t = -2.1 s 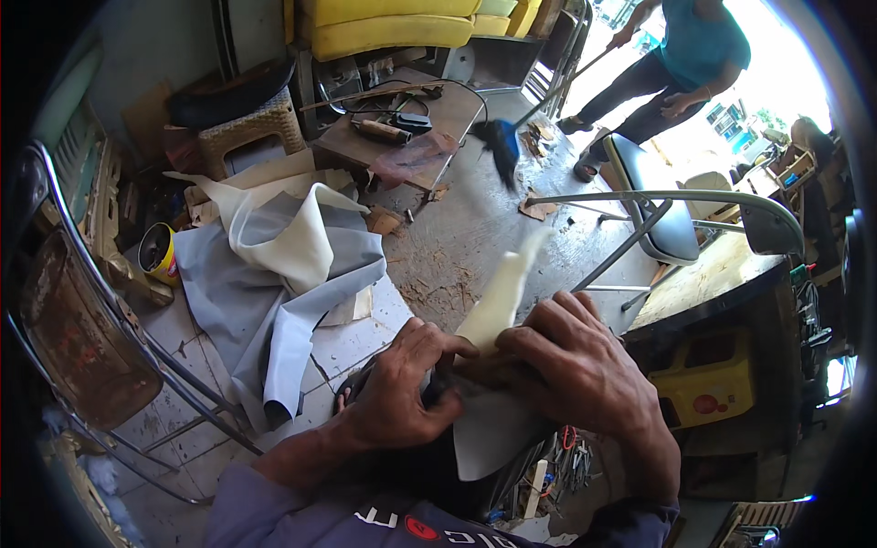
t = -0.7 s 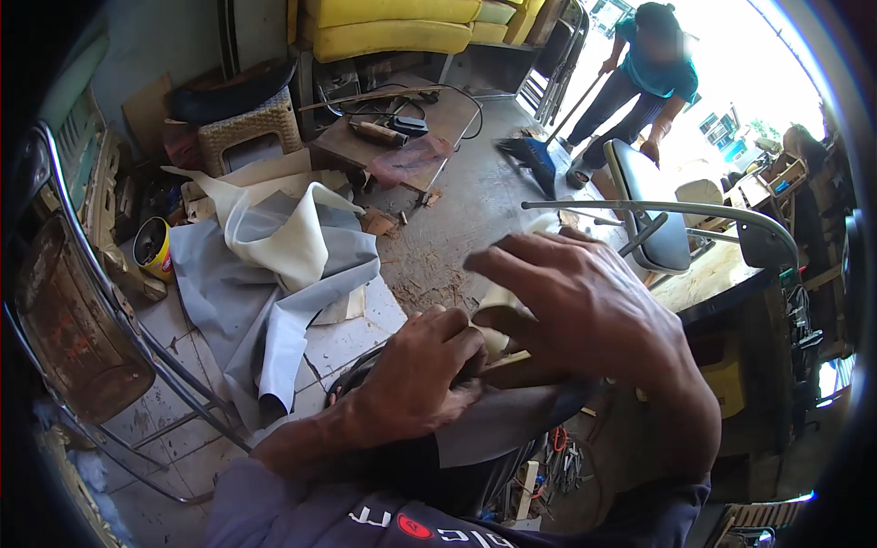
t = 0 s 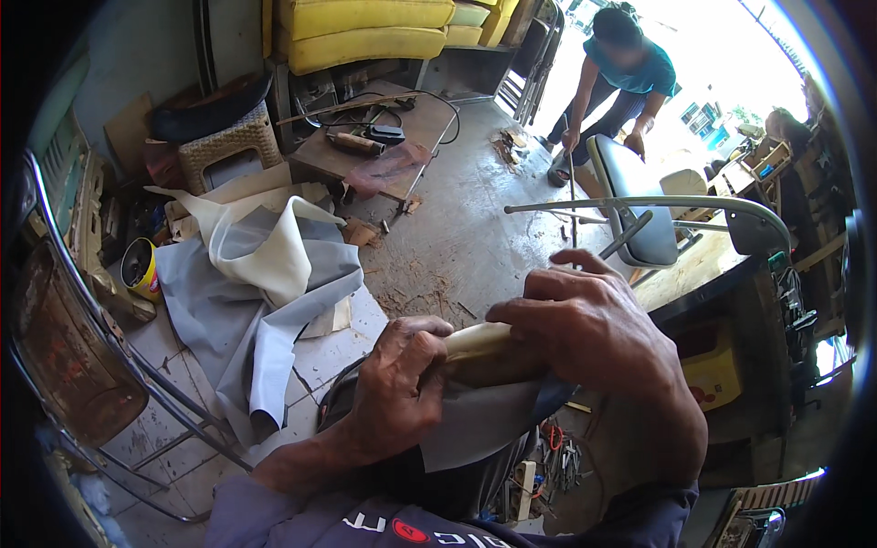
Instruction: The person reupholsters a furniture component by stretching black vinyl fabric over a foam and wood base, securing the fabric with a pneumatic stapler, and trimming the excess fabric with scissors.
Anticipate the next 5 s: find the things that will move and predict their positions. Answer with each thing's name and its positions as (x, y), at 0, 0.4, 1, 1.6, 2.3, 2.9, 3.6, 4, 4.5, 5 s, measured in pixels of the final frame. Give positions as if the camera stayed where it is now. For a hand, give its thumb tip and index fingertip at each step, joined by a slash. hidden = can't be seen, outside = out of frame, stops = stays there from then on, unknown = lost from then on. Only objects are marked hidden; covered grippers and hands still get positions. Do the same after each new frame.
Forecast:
wooden panel with foam and black vinyl cover: (486, 390) (487, 391) (483, 389) (480, 384) (483, 381) (481, 383) (479, 388) (475, 395) (509, 413) (503, 403)
left hand: (449, 365)/(442, 357) (449, 364)/(452, 347) (441, 352)/(450, 342) (445, 342)/(439, 330) (442, 340)/(471, 312) (450, 336)/(453, 322) (457, 325)/(454, 343) (449, 325)/(460, 328) (509, 371)/(533, 327) (504, 354)/(524, 328)
right hand: (526, 345)/(506, 325) (533, 333)/(514, 319) (520, 354)/(515, 333) (511, 333)/(527, 317) (521, 335)/(529, 316) (498, 320)/(510, 302) (485, 309)/(490, 313) (506, 344)/(506, 321) (530, 368)/(528, 343) (534, 416)/(530, 382)

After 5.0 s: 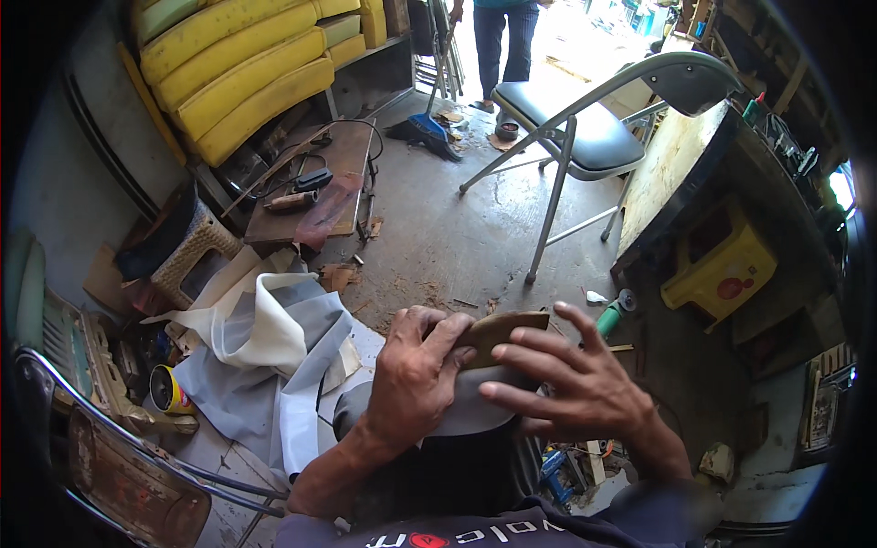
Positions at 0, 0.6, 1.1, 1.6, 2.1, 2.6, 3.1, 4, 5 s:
wooden panel with foam and black vinyl cover: (480, 404) (491, 411) (485, 406) (477, 404) (476, 397) (472, 393) (475, 388) (478, 387) (500, 415)
left hand: (466, 353)/(471, 321) (497, 414)/(469, 308) (463, 360)/(459, 309) (441, 319)/(444, 310) (459, 287)/(448, 298) (468, 289)/(466, 323) (472, 292)/(479, 322) (467, 307)/(469, 319) (489, 361)/(493, 339)
right hand: (524, 403)/(491, 378) (530, 330)/(528, 307) (530, 315)/(524, 296) (535, 293)/(531, 277) (529, 270)/(533, 270) (523, 272)/(538, 244) (447, 518)/(416, 487) (511, 326)/(513, 307) (552, 359)/(558, 347)

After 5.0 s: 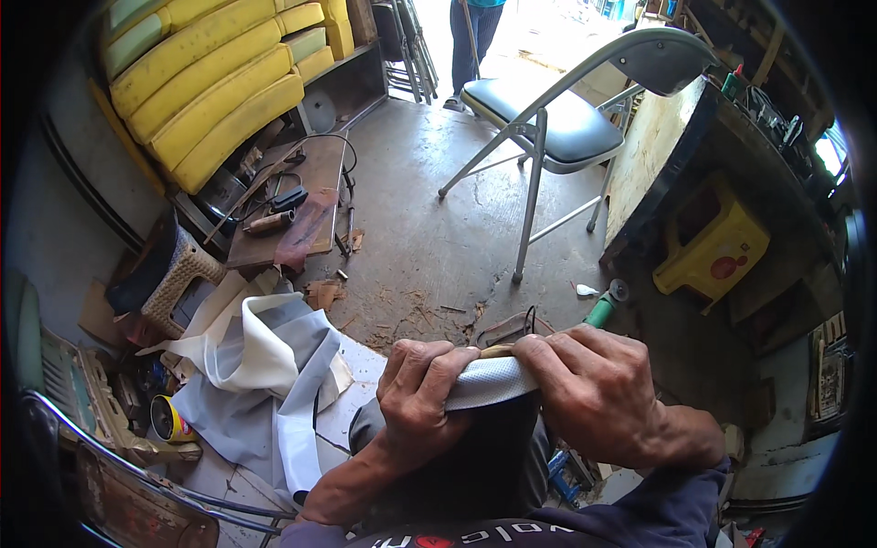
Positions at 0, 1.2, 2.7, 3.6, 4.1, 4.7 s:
wooden panel with foam and black vinyl cover: (482, 432) (477, 428) (506, 348) (465, 370) (493, 383) (480, 390)
blue pneumatic stapler: (560, 474) (560, 474) (553, 462) (591, 422) (566, 480) (617, 473)
left hand: (470, 376)/(470, 354) (451, 381)/(457, 374) (546, 378)/(565, 354) (512, 418)/(527, 400) (499, 463)/(503, 441) (514, 463)/(517, 428)
right hand: (532, 372)/(537, 360) (513, 331)/(515, 318) (553, 480)/(572, 458) (601, 466)/(592, 444) (566, 496)/(581, 474) (536, 440)/(540, 418)

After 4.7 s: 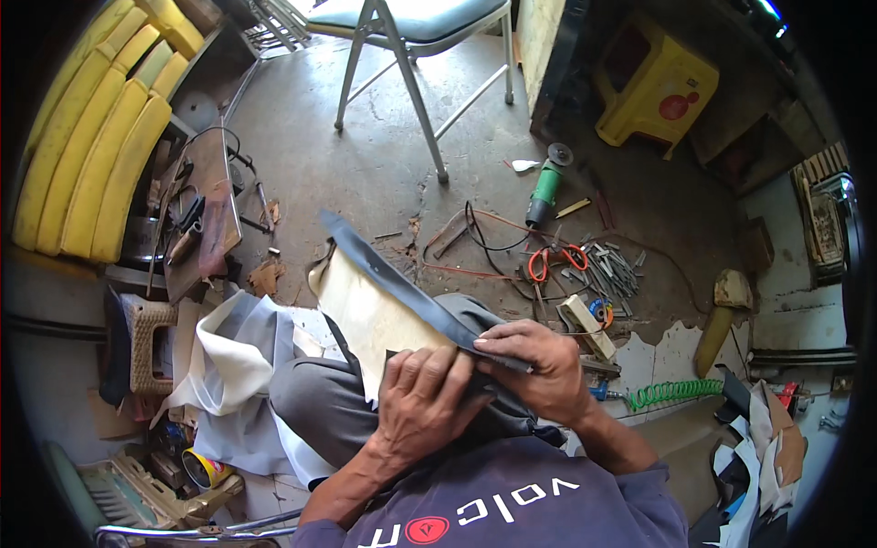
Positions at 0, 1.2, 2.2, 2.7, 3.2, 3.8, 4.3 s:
wooden panel with foam and black vinyl cover: (408, 329) (391, 286) (328, 373) (376, 396) (393, 396) (398, 409) (341, 413)
left hand: (483, 392)/(465, 357) (454, 387)/(448, 386) (239, 307)/(271, 282) (358, 335)/(374, 292) (360, 339)/(357, 321) (382, 355)/(289, 326) (265, 363)/(227, 334)
right hand: (492, 364)/(484, 340) (440, 305)/(430, 272) (392, 374)/(390, 357) (387, 322)/(367, 312) (398, 288)/(401, 319) (319, 314)/(314, 334) (527, 272)/(523, 273)

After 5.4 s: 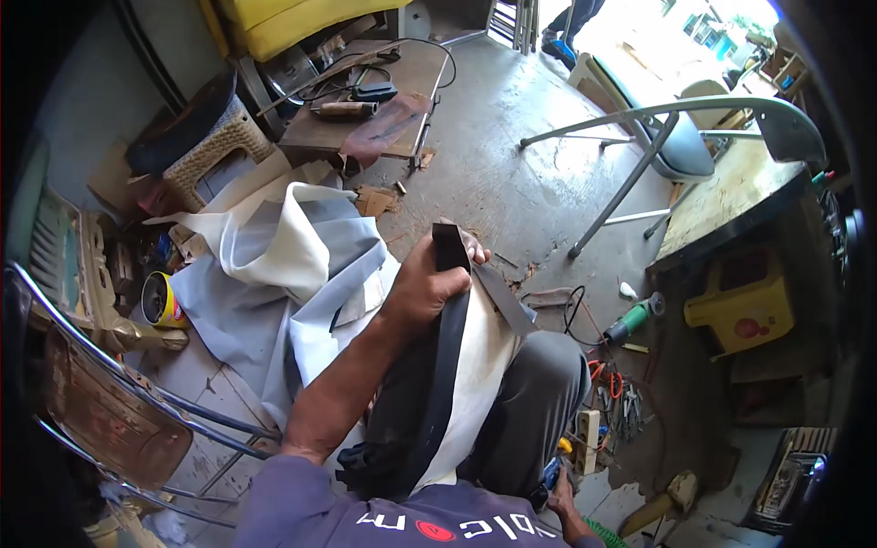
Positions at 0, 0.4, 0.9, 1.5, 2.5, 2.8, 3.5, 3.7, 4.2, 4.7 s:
wooden panel with foam and black vinyl cover: (459, 363) (466, 374) (455, 381) (455, 383) (538, 406) (530, 389) (513, 397) (491, 399) (496, 402) (486, 400)
blue pneumatic stapler: (551, 474) (624, 367) (551, 370) (514, 454) (626, 463) (626, 463) (626, 463) (570, 459) (614, 433) (680, 404)
left hand: (462, 289)/(461, 243) (470, 285)/(472, 253) (480, 290)/(483, 256) (478, 288)/(485, 257) (571, 315)/(580, 249) (591, 406)/(618, 372) (564, 389)/(577, 387) (535, 417)/(554, 414) (537, 417)/(545, 416) (537, 417)/(544, 413)
right hand: (543, 485)/(557, 465) (610, 384)/(609, 363) (540, 398)/(544, 370) (511, 477)/(516, 430) (606, 405)/(595, 379) (648, 382)/(596, 332) (535, 452)/(541, 442) (534, 471)/(538, 467) (568, 468)/(572, 461) (595, 451)/(601, 420)

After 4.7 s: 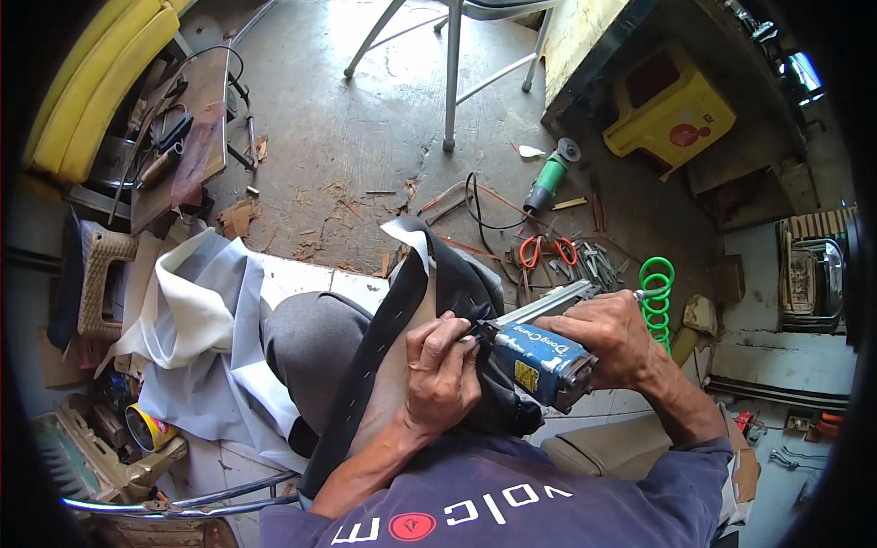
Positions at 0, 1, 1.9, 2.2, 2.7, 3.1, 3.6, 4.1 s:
wooden panel with foam and black vinyl cover: (400, 359) (402, 360) (400, 356) (402, 353) (423, 364) (433, 364) (388, 394) (374, 395)
blue pneumatic stapler: (537, 359) (535, 380) (524, 412) (516, 416) (557, 398) (536, 360) (584, 375) (584, 375)
left hand: (468, 347)/(469, 343) (460, 341)/(468, 332) (453, 382)/(459, 375) (442, 379)/(445, 377) (420, 370)/(409, 364) (440, 314)/(419, 265) (454, 331)/(456, 276) (469, 316)/(464, 277)
right hand: (551, 359)/(536, 325) (535, 393)/(535, 357) (514, 425)/(523, 387) (510, 427)/(520, 394) (540, 406)/(554, 376) (545, 383)/(550, 352) (476, 298)/(494, 253) (487, 317)/(489, 301)

